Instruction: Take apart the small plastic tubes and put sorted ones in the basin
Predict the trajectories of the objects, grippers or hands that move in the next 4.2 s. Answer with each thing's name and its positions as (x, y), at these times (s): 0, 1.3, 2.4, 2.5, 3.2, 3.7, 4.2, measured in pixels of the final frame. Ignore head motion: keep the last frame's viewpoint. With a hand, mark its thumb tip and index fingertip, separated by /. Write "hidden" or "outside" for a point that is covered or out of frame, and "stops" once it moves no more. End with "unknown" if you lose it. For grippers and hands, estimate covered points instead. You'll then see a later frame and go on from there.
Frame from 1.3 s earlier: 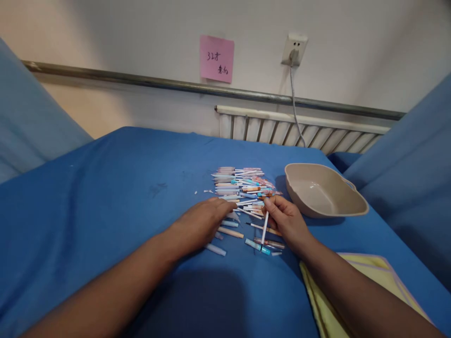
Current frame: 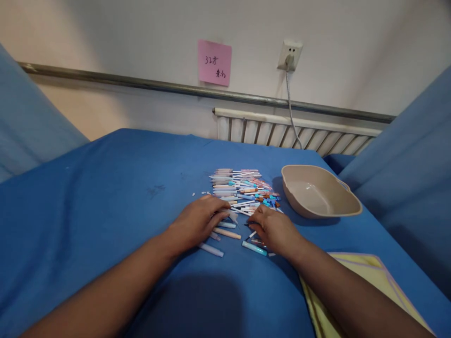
translucent grey pen grip tube: hidden (236, 216) (243, 222) (241, 222) (237, 216) (233, 211) (231, 216)
left hand: (228, 214)/(232, 211) (238, 217)/(234, 214) (249, 230)/(251, 229) (248, 230)/(249, 230) (246, 236)/(246, 236) (240, 217)/(241, 212) (243, 223)/(239, 228)
right hand: (253, 225)/(248, 223) (259, 213)/(257, 214) (256, 217)/(254, 221) (256, 217)/(254, 220) (255, 217)/(253, 222) (252, 218)/(252, 219) (251, 226)/(250, 226)

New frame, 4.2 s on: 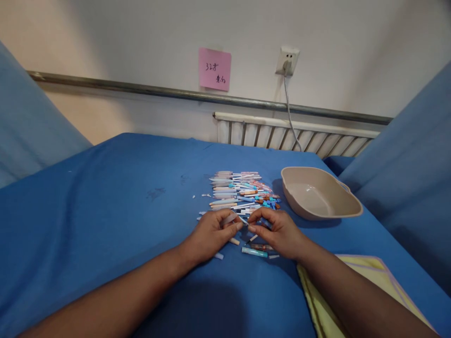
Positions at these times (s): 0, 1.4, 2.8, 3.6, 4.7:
thin white pen refill: (254, 238) hidden (248, 228) (250, 230) (246, 237)
translucent grey pen grip tube: (231, 218) (222, 216) (224, 218) (232, 223) (238, 235)
left hand: (243, 225)/(239, 230) (238, 220)/(236, 220) (245, 228)/(242, 223) (230, 226)/(237, 222) (239, 243)/(246, 237)
right hand: (251, 228)/(250, 228) (258, 227)/(252, 226) (253, 236)/(242, 229) (252, 235)/(244, 232) (248, 239)/(252, 241)

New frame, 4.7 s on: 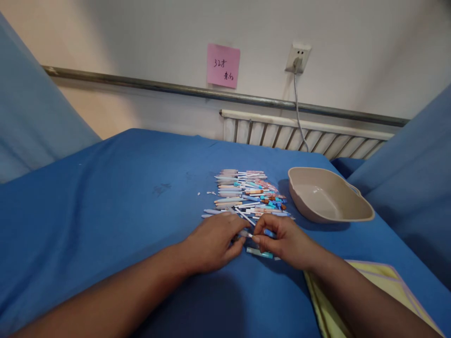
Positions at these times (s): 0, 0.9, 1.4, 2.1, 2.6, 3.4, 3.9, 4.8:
thin white pen refill: (251, 236) (266, 245) (264, 225) (259, 221) hidden hidden hidden hidden
blue and white pen tube: hidden hidden (280, 209) (274, 210) (259, 219) (259, 226) (266, 218) (266, 218)
left hand: (244, 241)/(251, 236) (265, 249)/(264, 263) (256, 233)/(256, 247) (254, 230)/(254, 238) (247, 232)/(250, 231) (248, 238)/(249, 232) (247, 236)/(249, 226) (246, 235)/(251, 224)
right hand: (253, 239)/(257, 241) (263, 207)/(254, 225) (281, 196)/(284, 194) (286, 199)/(279, 195) (263, 217)/(264, 218) (261, 217)/(269, 231) (260, 221)/(262, 221) (260, 222)/(263, 224)

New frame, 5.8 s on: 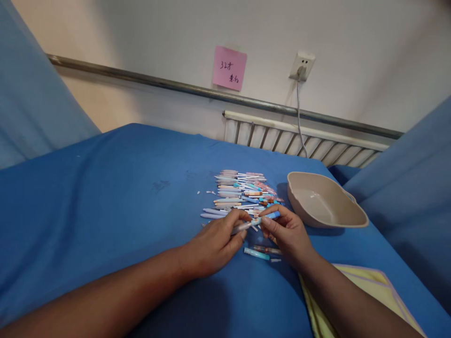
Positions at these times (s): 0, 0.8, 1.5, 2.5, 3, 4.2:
thin white pen refill: hidden (252, 222) (253, 221) (251, 200) (251, 201) (249, 203)
translucent grey pen grip tube: (242, 227) (241, 224) (242, 223) (233, 206) stops
pinkish patterned pen tube: (268, 250) (268, 250) (268, 250) (268, 250) (268, 250) (270, 212)
left hand: (247, 234)/(252, 223) (249, 226)/(252, 230) (248, 223)/(256, 224) (240, 207)/(241, 205) stops
right hand: (262, 220)/(262, 219) (269, 217)/(269, 216) (271, 214)/(269, 214) (263, 215)/(267, 218) (272, 235)/(272, 233) (273, 216)/(265, 213)

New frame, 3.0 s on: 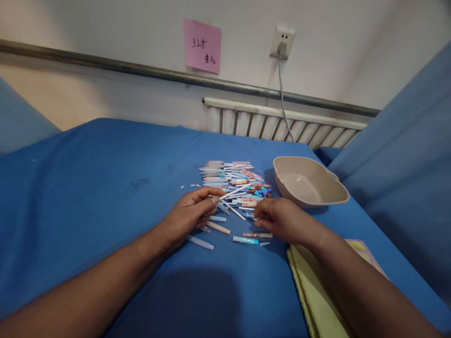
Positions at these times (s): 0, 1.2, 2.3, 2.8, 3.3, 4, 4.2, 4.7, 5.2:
thin white pen refill: (233, 192) (231, 194) (234, 198) (233, 195) (235, 199) (239, 213) (240, 215) hidden hidden
translucent grey pen grip tube: (216, 200) (213, 201) (215, 203) (214, 202) (217, 204) (227, 216) (229, 218) (234, 222) (227, 221)
pinkish patterned pen tube: (257, 235) (253, 200) (261, 190) (266, 187) (273, 191) (259, 208) (264, 207) (260, 208) (257, 208)
left hand: (221, 200)/(225, 198) (220, 200)/(224, 198) (222, 202)/(224, 201) (220, 199)/(224, 199) (222, 203)/(225, 203) (232, 218)/(234, 219) (233, 221)/(238, 222) (239, 225)/(241, 227) (238, 224)/(240, 224)
right hand: (258, 222)/(258, 221) (257, 204)/(249, 202) (268, 181)/(264, 185) (265, 185)/(264, 186) (262, 191)/(263, 195) (244, 214)/(248, 213) (245, 217)/(246, 214) (242, 217)/(245, 216) (238, 215)/(243, 218)

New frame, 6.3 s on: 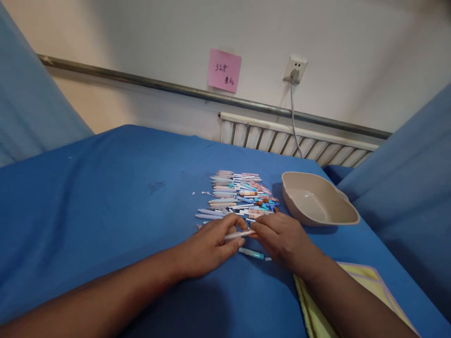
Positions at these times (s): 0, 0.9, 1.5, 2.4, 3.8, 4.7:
thin white pen refill: hidden hidden hidden hidden (241, 198) (244, 209)
translucent grey pen grip tube: (235, 236) (238, 241) (237, 238) hidden (228, 204) hidden
left hand: (245, 241)/(246, 234) (244, 248)/(244, 240) (246, 241)/(242, 245) (244, 237)/(238, 247) (231, 208)/(230, 218) (237, 217)/(232, 229)
right hand: (254, 236)/(251, 235) (248, 242)/(252, 251) (253, 242)/(248, 243) (249, 240)/(250, 243) (255, 235)/(259, 235) (261, 216)/(261, 220)

